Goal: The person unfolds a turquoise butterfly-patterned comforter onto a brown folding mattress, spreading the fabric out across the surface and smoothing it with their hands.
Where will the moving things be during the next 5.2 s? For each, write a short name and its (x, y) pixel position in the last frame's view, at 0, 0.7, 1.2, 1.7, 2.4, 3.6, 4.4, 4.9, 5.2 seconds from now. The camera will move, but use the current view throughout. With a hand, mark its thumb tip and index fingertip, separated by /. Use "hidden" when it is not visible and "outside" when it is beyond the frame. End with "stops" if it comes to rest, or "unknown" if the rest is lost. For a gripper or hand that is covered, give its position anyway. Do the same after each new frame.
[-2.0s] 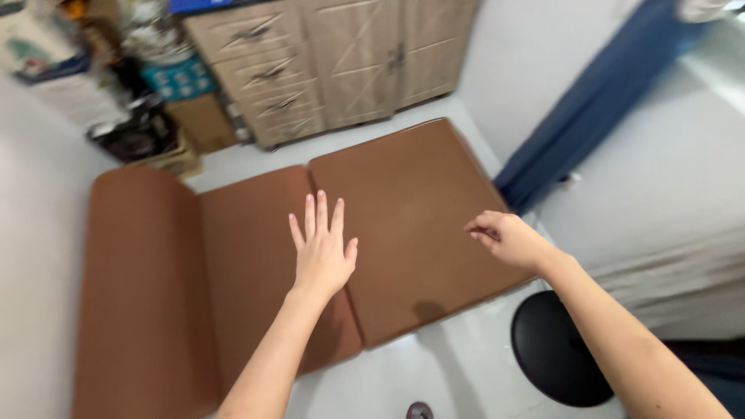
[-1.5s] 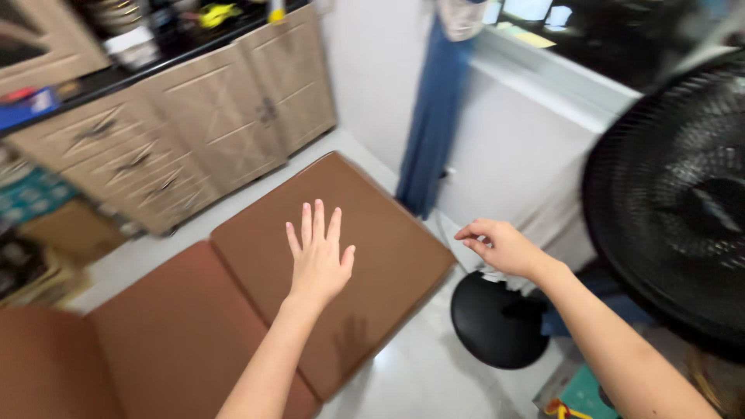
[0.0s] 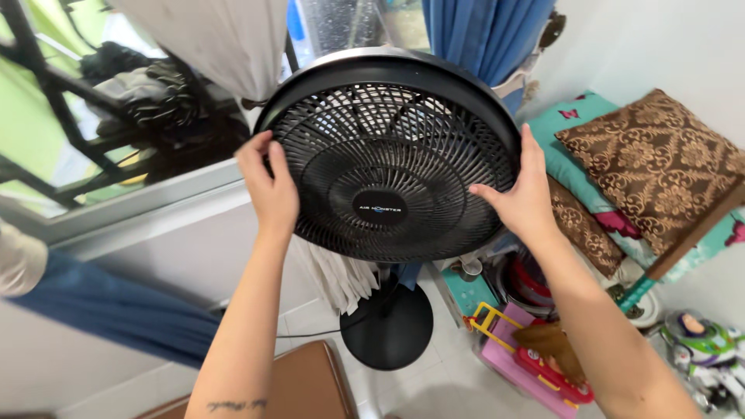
black pedestal fan: (390, 169) (379, 162) (373, 160) (371, 161) (360, 207) stops
wooden-handled straw broom: (658, 270) (658, 270) (658, 270) (658, 270) (658, 270) (679, 263) (738, 344) outside outside
left hand: (275, 144)/(268, 134) (230, 118)/(251, 103) (213, 156)/(234, 137) (222, 162)/(242, 138) (448, 279)/(444, 239) (630, 223)/(627, 201) (633, 284)/(637, 263) (645, 333)/(651, 311) (668, 342)/(670, 319)
right hand: (471, 191)/(530, 124) (466, 193)/(510, 126) (458, 204)/(509, 148) (461, 202)/(513, 156) (515, 239)/(531, 201) (707, 210)/(743, 192) outside outside outside

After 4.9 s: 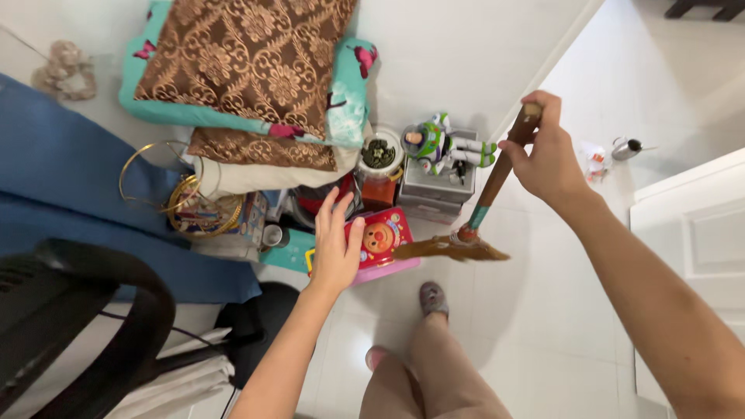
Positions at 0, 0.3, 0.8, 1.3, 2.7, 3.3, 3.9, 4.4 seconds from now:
wooden-handled straw broom: (487, 200) (484, 205) (480, 189) (487, 200) (446, 197) (440, 203) (434, 199) (434, 199)
brown floral cushion: (250, 58) (250, 58) (250, 58) (250, 58) (250, 58) (250, 58) (250, 58) (253, 30)
left hand: (359, 222)/(350, 196) (380, 207)/(369, 184) (408, 173)/(394, 153) (414, 153)/(398, 136) (376, 197)/(358, 177) (333, 235)/(312, 213) (281, 202)/(259, 187) (294, 112)/(286, 115)
right hand: (505, 144)/(530, 103) (492, 169)/(505, 145) (489, 155)/(500, 138) (495, 165)/(501, 155) (476, 179)/(474, 159) (449, 188)/(447, 168) (385, 142)/(382, 124) (363, 89)/(376, 93)

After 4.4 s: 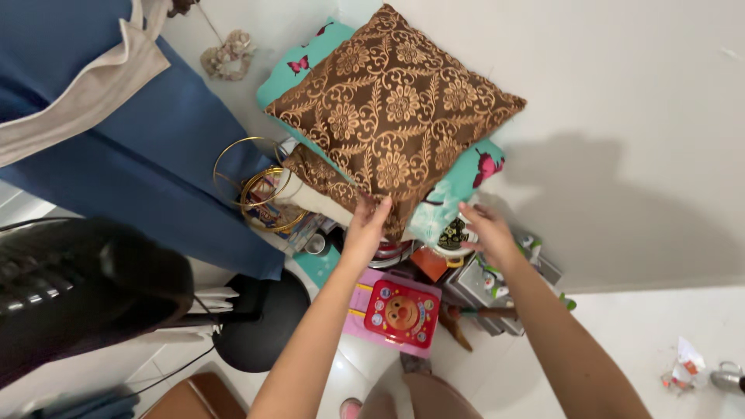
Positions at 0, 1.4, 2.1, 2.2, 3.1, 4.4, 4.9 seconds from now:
brown floral cushion: (393, 111) (231, 219) (254, 207) (258, 188) outside (316, 76) (316, 76)
turquoise butterfly comforter: (456, 186) (383, 122) (410, 93) (429, 87) (462, 121) (449, 155) (399, 295)
left hand: (386, 201)/(378, 190) (252, 282)/(246, 263) (268, 268)/(264, 252) (279, 251)/(273, 233) (286, 44)/outside (283, 278)/(289, 259) outside/(230, 393)
right hand: (463, 206)/(475, 206) (428, 168)/(410, 165) (466, 130)/(434, 108) (492, 125)/(461, 103) (509, 167)/(483, 142) (480, 193)/(443, 163) (463, 302)/(434, 284)

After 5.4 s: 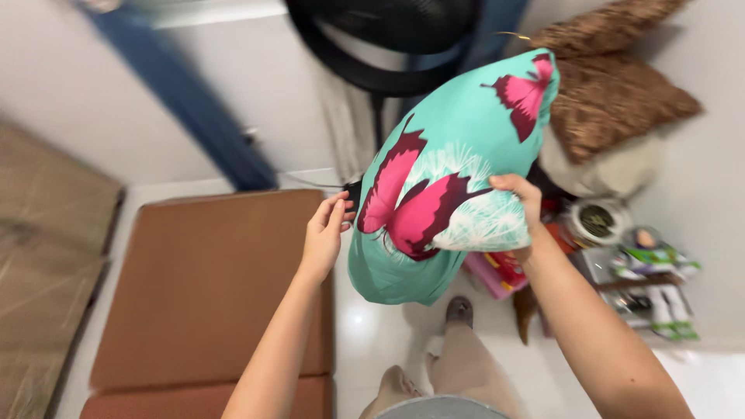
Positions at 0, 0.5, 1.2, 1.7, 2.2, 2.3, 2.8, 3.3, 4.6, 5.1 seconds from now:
black pedestal fan: (384, 33) (384, 33) (384, 33) (384, 33) (384, 33) (384, 33) (384, 33) (356, 7) (316, 248) (316, 248)
turquoise butterfly comforter: (448, 186) (300, 211) (222, 178) (194, 192) (205, 185) (202, 182) (204, 191) (228, 190) (137, 243) (82, 274)
left hand: (340, 203)/(348, 194) (211, 269)/(215, 254) (189, 221)/(181, 212) (102, 163)/(85, 152) (112, 157)/(133, 166) (113, 151)/(136, 159) (147, 132)/(164, 140) (173, 130)/(185, 135) outside outside
right hand: (497, 179)/(476, 181) (341, 196)/(328, 211) (253, 173)/(227, 171) (237, 190)/(219, 191) (231, 169)/(224, 152) (223, 149)/(216, 129) outside outside (222, 168)/(205, 166) (140, 173)/(116, 177)

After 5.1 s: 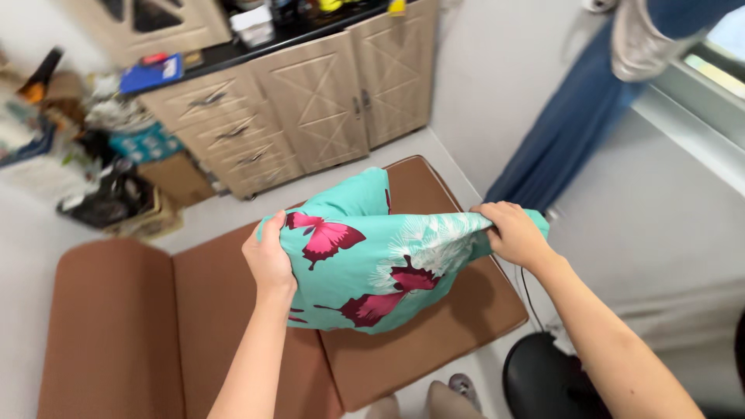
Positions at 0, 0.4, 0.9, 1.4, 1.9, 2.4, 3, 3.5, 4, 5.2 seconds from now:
turquoise butterfly comforter: (378, 258) (377, 291) (354, 331) (297, 221) (296, 239) stops
left hand: (278, 214)/(287, 220) (264, 275)/(274, 274) (234, 294)/(244, 293) (209, 245)/(203, 250) (270, 298)/(258, 292) (288, 276)/(288, 271) (293, 263)/(295, 260) (294, 262)/(296, 258) (295, 267)/(297, 264) (274, 253)/(272, 248)
right hand: (489, 228)/(472, 213) (459, 241)/(446, 233) (423, 269)/(417, 263) (409, 197)/(393, 184) (408, 272)/(408, 271) (393, 254)/(394, 253) (395, 247)/(400, 240) (391, 246)/(399, 237) (391, 243)/(398, 238) (403, 233)/(406, 229)

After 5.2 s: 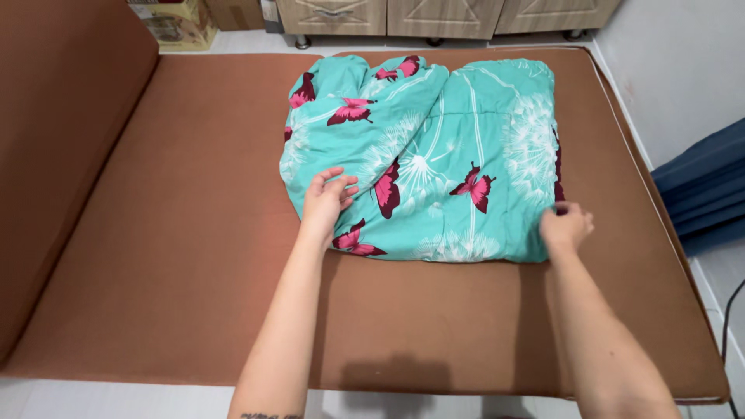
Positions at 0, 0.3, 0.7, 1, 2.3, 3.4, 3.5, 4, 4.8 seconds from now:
turquoise butterfly comforter: (421, 161) (419, 161) (412, 166) (424, 178) (414, 203) (404, 220) (406, 220) (416, 218) (422, 219)
left hand: (343, 178)/(341, 170) (363, 195)/(361, 184) (372, 191)/(368, 181) (396, 204)/(383, 186) (399, 237)/(412, 245) (389, 278)/(327, 229) (383, 275)/(331, 225) (339, 242)/(330, 210) (249, 221)/(226, 202)
right hand: (551, 210)/(557, 205) (529, 216)/(563, 211) (454, 221)/(453, 176) (446, 314)/(400, 280) (461, 196)/(450, 199) (438, 243)/(443, 219) (435, 260)/(450, 212) (449, 231)/(455, 231) (718, 163)/(702, 155)

